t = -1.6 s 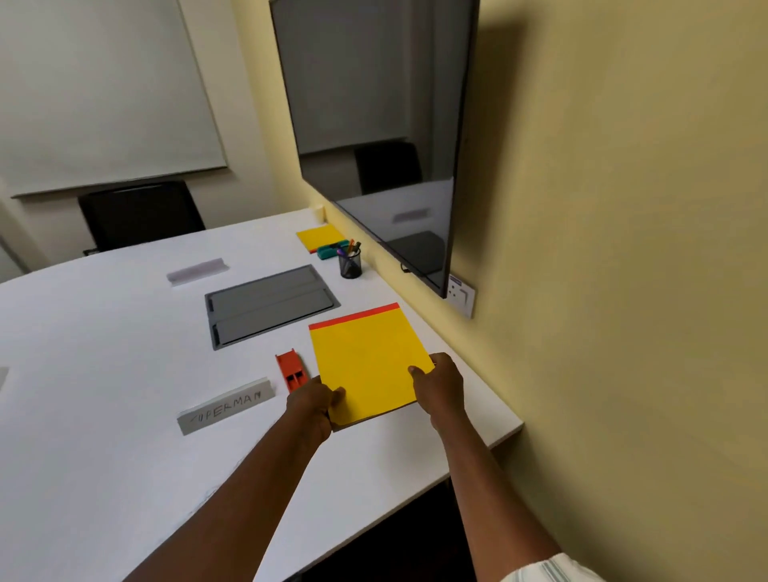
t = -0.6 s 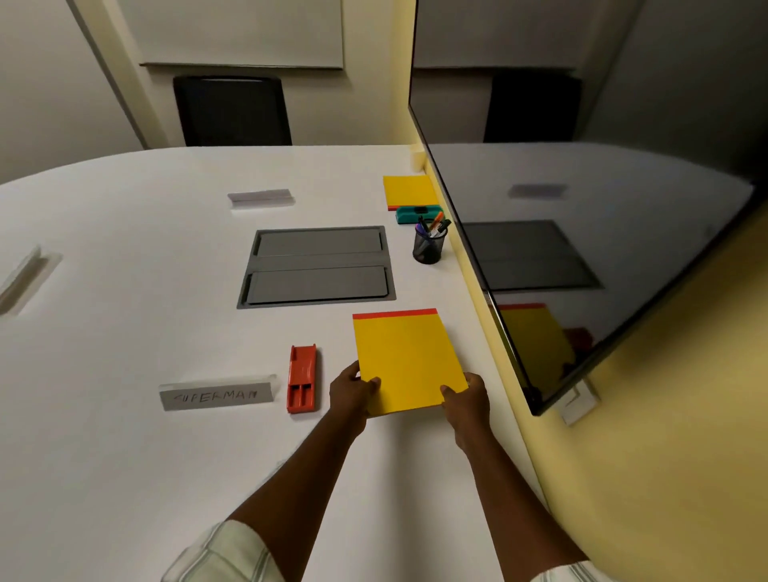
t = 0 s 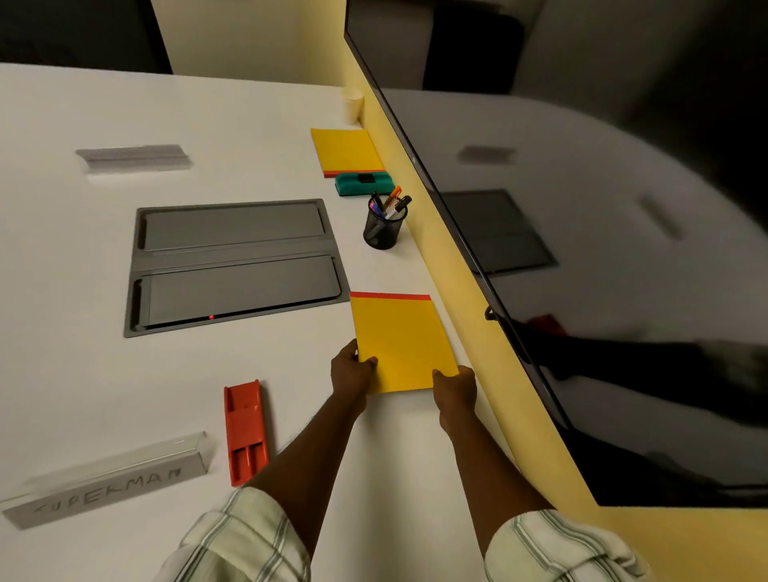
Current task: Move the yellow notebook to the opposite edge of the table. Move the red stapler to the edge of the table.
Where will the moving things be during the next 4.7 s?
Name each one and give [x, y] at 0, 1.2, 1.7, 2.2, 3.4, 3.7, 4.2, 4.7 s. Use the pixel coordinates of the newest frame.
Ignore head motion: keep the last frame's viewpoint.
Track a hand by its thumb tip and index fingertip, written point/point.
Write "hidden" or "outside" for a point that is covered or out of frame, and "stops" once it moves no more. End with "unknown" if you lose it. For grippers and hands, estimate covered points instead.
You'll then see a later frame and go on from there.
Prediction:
yellow notebook with red binding: [402, 341] [417, 336] [415, 343] stops
red stapler: [246, 432] [246, 432] [246, 432] [246, 432] [373, 265] [394, 263] [399, 263] [400, 264]
left hand: [372, 361]/[363, 341] [396, 370]/[376, 352] unknown
right hand: [437, 373]/[459, 369] [412, 358]/[430, 343] [288, 355]/[299, 343] [246, 369]/[270, 358] [368, 282]/[371, 250] [386, 280]/[381, 246] [388, 284]/[384, 250] [385, 281]/[388, 243]

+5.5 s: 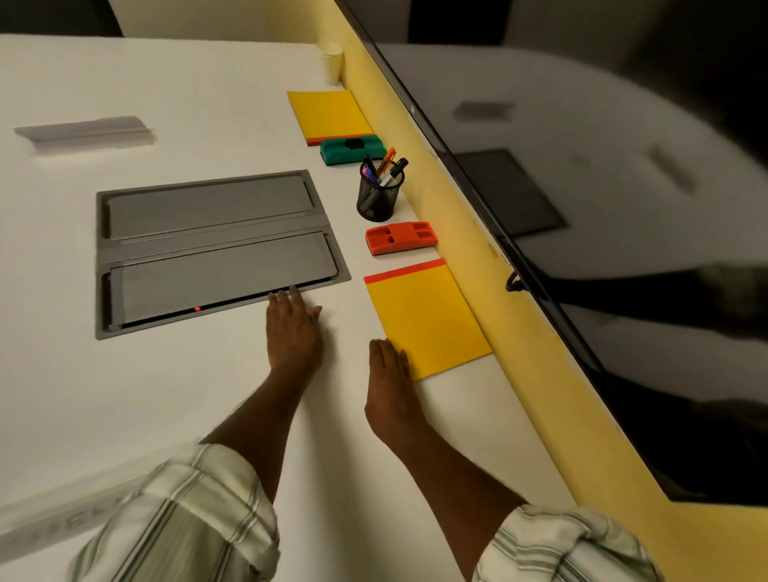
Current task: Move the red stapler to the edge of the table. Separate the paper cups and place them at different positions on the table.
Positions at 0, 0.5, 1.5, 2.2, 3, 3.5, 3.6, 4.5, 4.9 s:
left hand: [311, 306]/[288, 288] [330, 406]/[308, 381] unknown
right hand: [376, 382]/[377, 334] [364, 440]/[362, 391] unknown

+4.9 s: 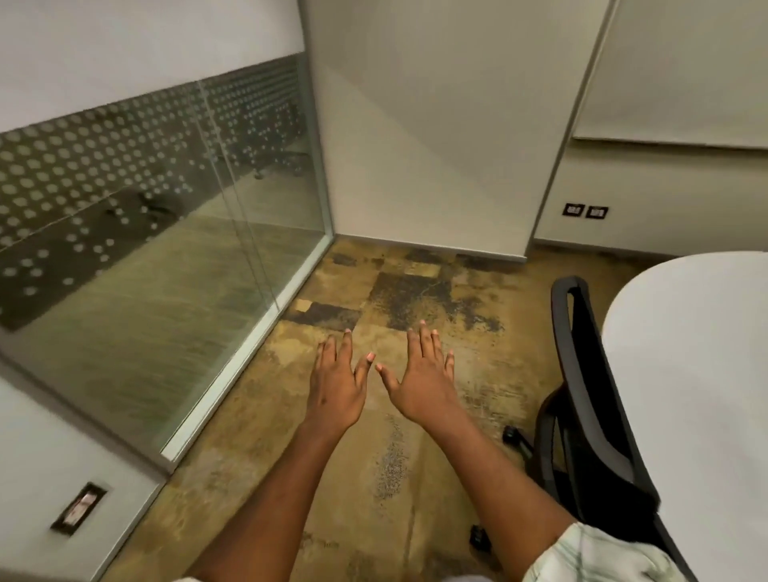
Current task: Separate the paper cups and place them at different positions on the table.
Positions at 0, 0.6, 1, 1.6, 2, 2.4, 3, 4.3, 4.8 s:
left hand: [370, 350]/[349, 327] [401, 228]/[393, 217] [446, 188]/[443, 178] [507, 160]/[511, 158] [561, 142]/[565, 141] [615, 140]/[620, 138] [700, 129]/[711, 130] outside outside
right hand: [382, 356]/[415, 323] [409, 229]/[435, 220] [449, 200]/[473, 194] [520, 173]/[546, 171] [568, 155]/[593, 151] [618, 146]/[643, 144] [701, 143]/[731, 139] outside outside

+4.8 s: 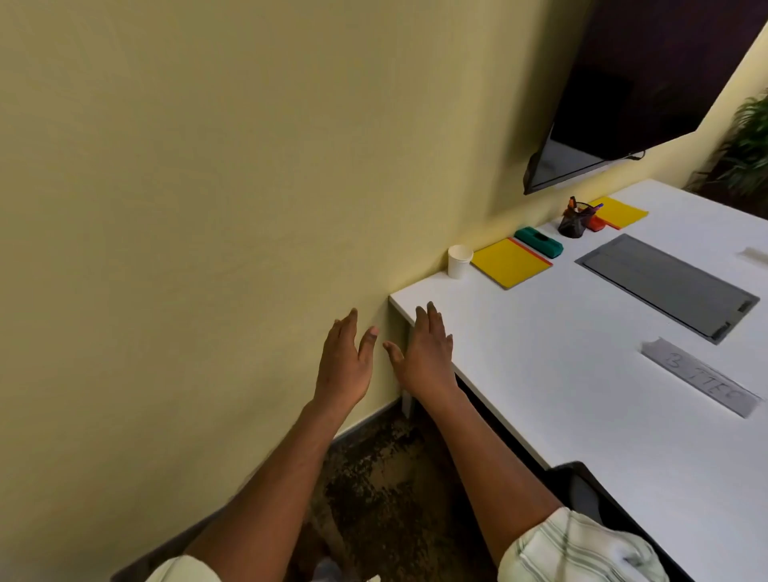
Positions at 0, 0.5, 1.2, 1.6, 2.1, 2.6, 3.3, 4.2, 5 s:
stack of white paper cups: [458, 262] [458, 262] [458, 262] [460, 258] [458, 254] [457, 239] [442, 263] outside outside
left hand: [375, 326]/[354, 306] [400, 254]/[398, 254] [436, 267]/[430, 262] [444, 258]/[443, 257] [458, 252]/[454, 247] [461, 247]/[458, 231] [441, 273]/[451, 244] outside unknown
right hand: [388, 337]/[424, 302] [422, 273]/[458, 259] [448, 267]/[479, 262] [446, 264]/[472, 255] [448, 256]/[468, 251] [442, 239]/[462, 231] [416, 266]/[453, 249] outside unknown

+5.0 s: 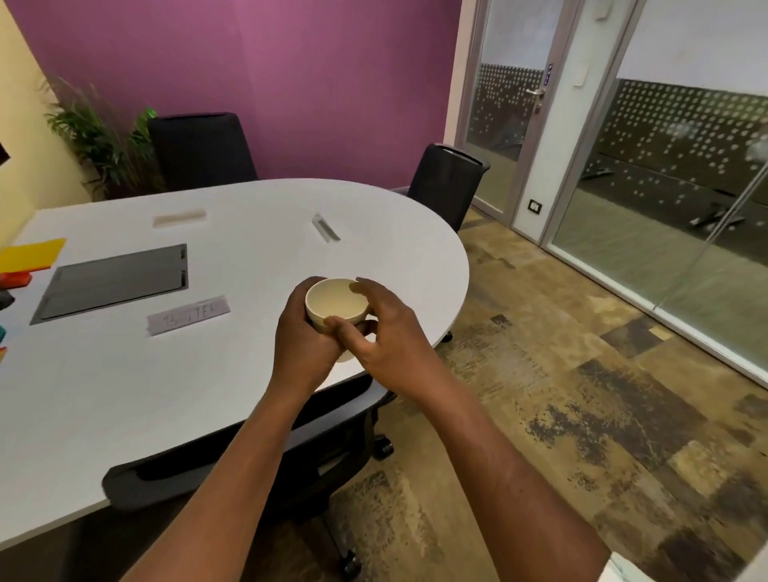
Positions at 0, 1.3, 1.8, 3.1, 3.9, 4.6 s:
stack of white paper cups: [337, 313] [319, 244] [270, 256] [240, 260] [288, 239] [384, 212]
white paper cup: hidden [302, 227] [254, 219] [232, 300] stops
left hand: [366, 328]/[339, 289] [331, 246]/[296, 229] [290, 260]/[250, 255] [258, 267]/[219, 266] [303, 247]/[267, 242] [385, 225]/[364, 204]
right hand: [327, 323]/[348, 286] [321, 218]/[314, 191] [266, 198]/[269, 186] [239, 298]/[236, 277] [267, 233]/[263, 234] [377, 204]/[364, 202]

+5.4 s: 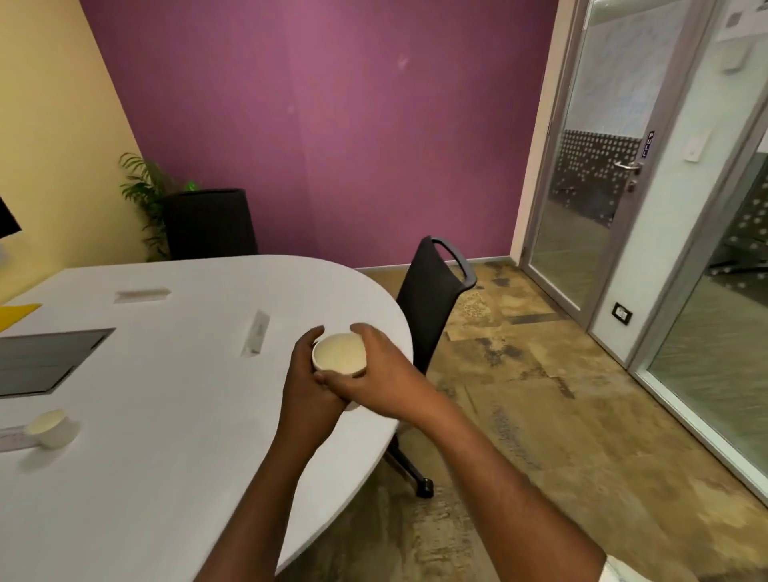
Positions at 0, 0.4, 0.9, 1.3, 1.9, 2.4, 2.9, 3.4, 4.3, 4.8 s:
stack of white paper cups: [340, 359] [450, 307] [470, 221] [475, 201] [472, 180] [431, 174] [416, 182] [381, 194] [312, 234] [300, 250]
white paper cup: hidden hidden hidden hidden hidden hidden hidden hidden [279, 249] [267, 285]
left hand: [361, 374]/[334, 323] [464, 317]/[447, 287] [479, 232]/[464, 210] [488, 206]/[468, 193] [472, 192]/[468, 172] [434, 176]/[423, 172] [418, 183]/[409, 181] [385, 200]/[376, 194] [312, 234]/[307, 231] [299, 248]/[296, 250]
right hand: [324, 369]/[357, 316] [441, 313]/[449, 274] [462, 225]/[468, 209] [470, 205]/[471, 188] [478, 181]/[467, 170] [436, 173]/[428, 166] [424, 181]/[410, 178] [392, 193]/[372, 190] [289, 250]/[268, 246] [277, 286]/[257, 285]

